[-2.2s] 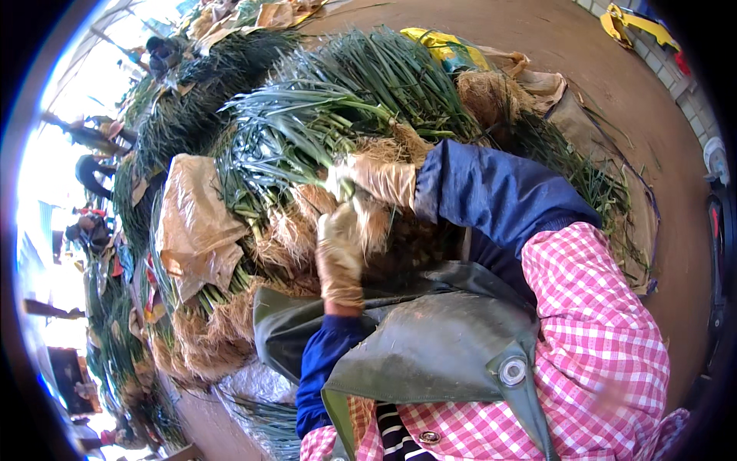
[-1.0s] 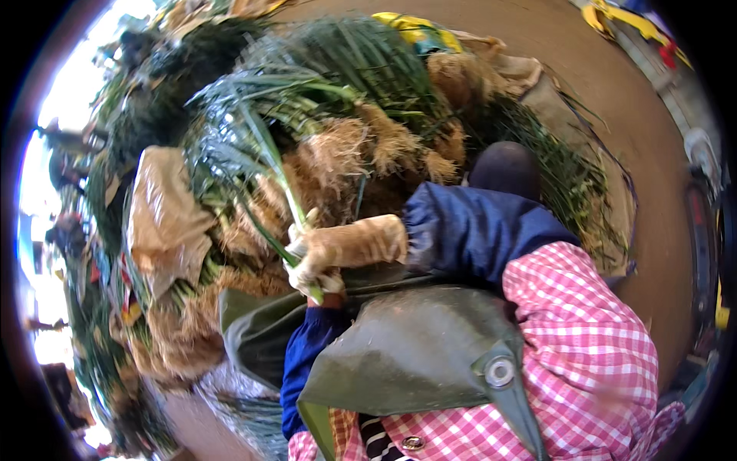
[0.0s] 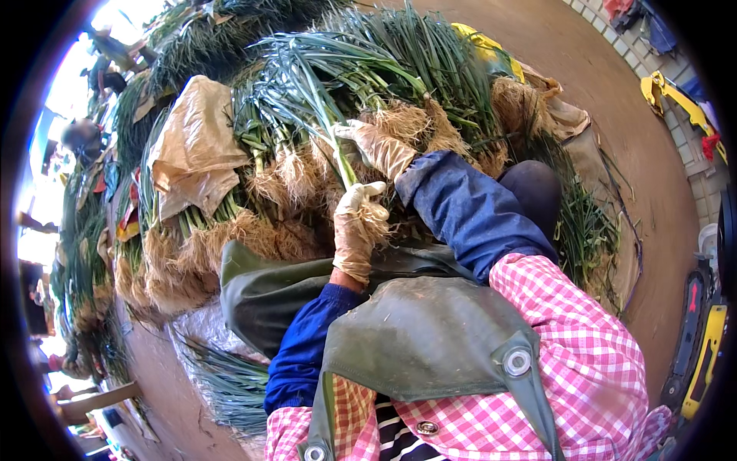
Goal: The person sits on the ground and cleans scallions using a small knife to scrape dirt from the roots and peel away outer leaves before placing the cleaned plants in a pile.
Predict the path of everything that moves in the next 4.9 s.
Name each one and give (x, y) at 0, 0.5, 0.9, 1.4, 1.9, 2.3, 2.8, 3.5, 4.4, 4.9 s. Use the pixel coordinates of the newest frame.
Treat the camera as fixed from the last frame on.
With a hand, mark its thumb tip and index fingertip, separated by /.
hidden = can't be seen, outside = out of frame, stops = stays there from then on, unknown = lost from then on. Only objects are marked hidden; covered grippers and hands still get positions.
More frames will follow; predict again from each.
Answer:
bunch of scallions: (332, 141) (300, 160) (312, 163) (296, 171) (306, 172) (304, 178) (322, 165) (313, 169) (325, 163) (313, 167)
left hand: (355, 188)/(378, 190) (328, 193)/(340, 190) (343, 187)/(357, 184) (327, 190)/(338, 185) (335, 185)/(352, 187) (342, 192)/(354, 186) (366, 190)/(371, 185) (363, 194)/(372, 185) (362, 181)/(371, 173) (361, 182)/(364, 179)
right hand: (332, 129)/(327, 134) (333, 132)/(326, 139) (345, 136)/(350, 145) (409, 193)/(420, 204) (444, 140)/(434, 132) (335, 208)/(342, 217) (355, 186)/(349, 185) (394, 81)/(402, 72) (357, 159)/(369, 164) (354, 123)/(365, 106)

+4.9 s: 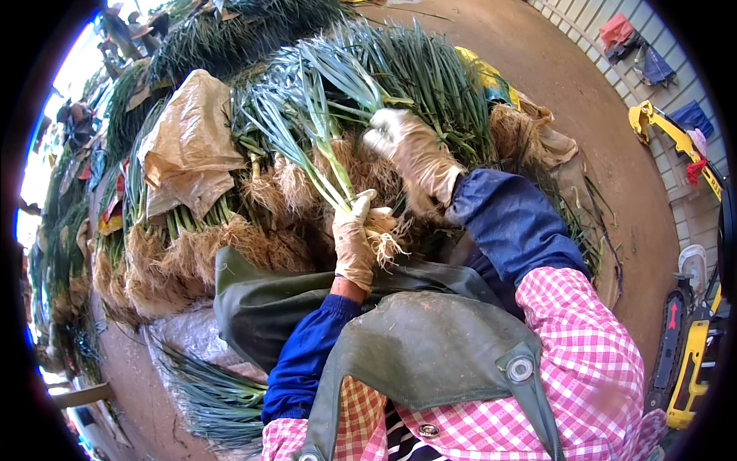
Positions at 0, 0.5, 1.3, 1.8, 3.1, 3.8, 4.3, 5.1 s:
left hand: (370, 196)/(373, 193) (335, 200)/(348, 210) (352, 197)/(370, 198) (360, 201)/(368, 208) (349, 191)/(367, 191) (363, 197)/(370, 184) (373, 199)/(378, 197) (377, 200)/(368, 191)
right hand: (369, 136)/(380, 119) (350, 188)/(361, 184) (339, 141)/(351, 126) (334, 146)/(336, 143) (359, 201)/(360, 196) (395, 178)/(402, 181) (363, 141)/(375, 135) (388, 132)/(373, 143)

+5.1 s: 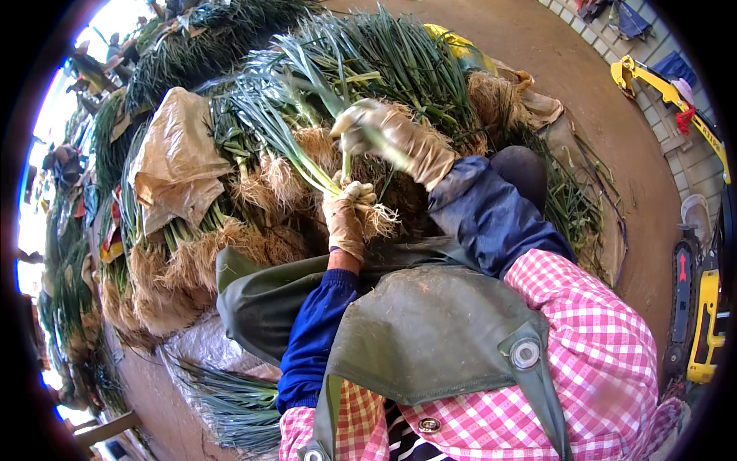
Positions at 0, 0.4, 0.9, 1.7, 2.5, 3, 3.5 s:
bunch of scallions: (313, 168) (308, 172) (313, 168) (305, 166) (264, 184) (281, 172) (284, 172)
scallion clump with roots: hidden (354, 108) (354, 108) (354, 108) (354, 108) (351, 100) (336, 108)
left hand: (358, 183)/(348, 176) (353, 186)/(347, 184) (356, 188)/(350, 180) (330, 177)/(350, 179) (301, 179)/(304, 164) (331, 174)/(335, 166) (333, 171)/(335, 164)
right hand: (354, 113)/(341, 127) (334, 183)/(335, 191) (344, 182)/(340, 187) (338, 186)/(345, 192) (547, 148)/(551, 142) (365, 102)/(363, 68) (346, 95)/(350, 95)

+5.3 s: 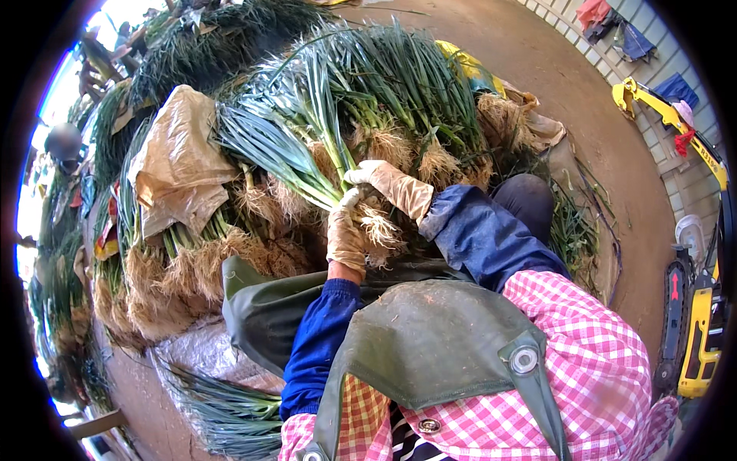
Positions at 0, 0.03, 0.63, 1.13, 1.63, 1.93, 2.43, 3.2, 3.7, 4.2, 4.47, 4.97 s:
bunch of scallions: (320, 180) (320, 180) (315, 179) (297, 195) (314, 188) (316, 188) (319, 186) (320, 183) (294, 189) (316, 175) (322, 177) (328, 184)
long green scallion leaf: hidden hidden hidden hidden hidden (331, 117) (376, 193) (316, 213) (395, 223) hidden hidden hidden
left hand: (355, 190)/(361, 189) (356, 191)/(361, 189) (343, 184)/(354, 178) (357, 193)/(364, 188) (366, 203)/(373, 204) (361, 200)/(368, 199) (361, 203)/(361, 195) (351, 191)/(359, 189) (329, 183)/(338, 180) (350, 183)/(358, 170) (362, 189)/(363, 180) (367, 203)/(368, 202)
right hand: (347, 174)/(349, 179) (349, 174)/(349, 178) (350, 158)/(351, 162) (394, 109)/(402, 106) (325, 135)/(334, 126) (348, 150)/(349, 160) (371, 160)/(359, 158) (366, 215)/(360, 204) (438, 231)/(442, 236) (502, 164)/(500, 154) (402, 166)/(412, 163) (379, 185)/(383, 189)

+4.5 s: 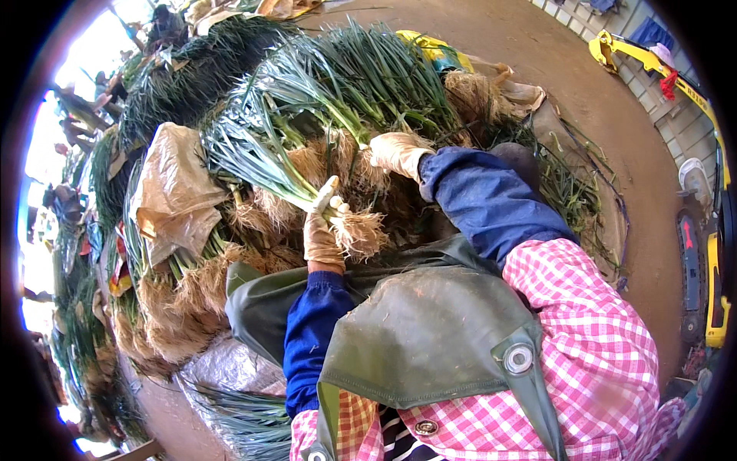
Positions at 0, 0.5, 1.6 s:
left hand: (331, 190)/(333, 182) (343, 202)/(344, 201) (353, 211)/(352, 207)
right hand: (369, 160)/(380, 156) (351, 183)/(357, 186) (333, 206)/(342, 193)

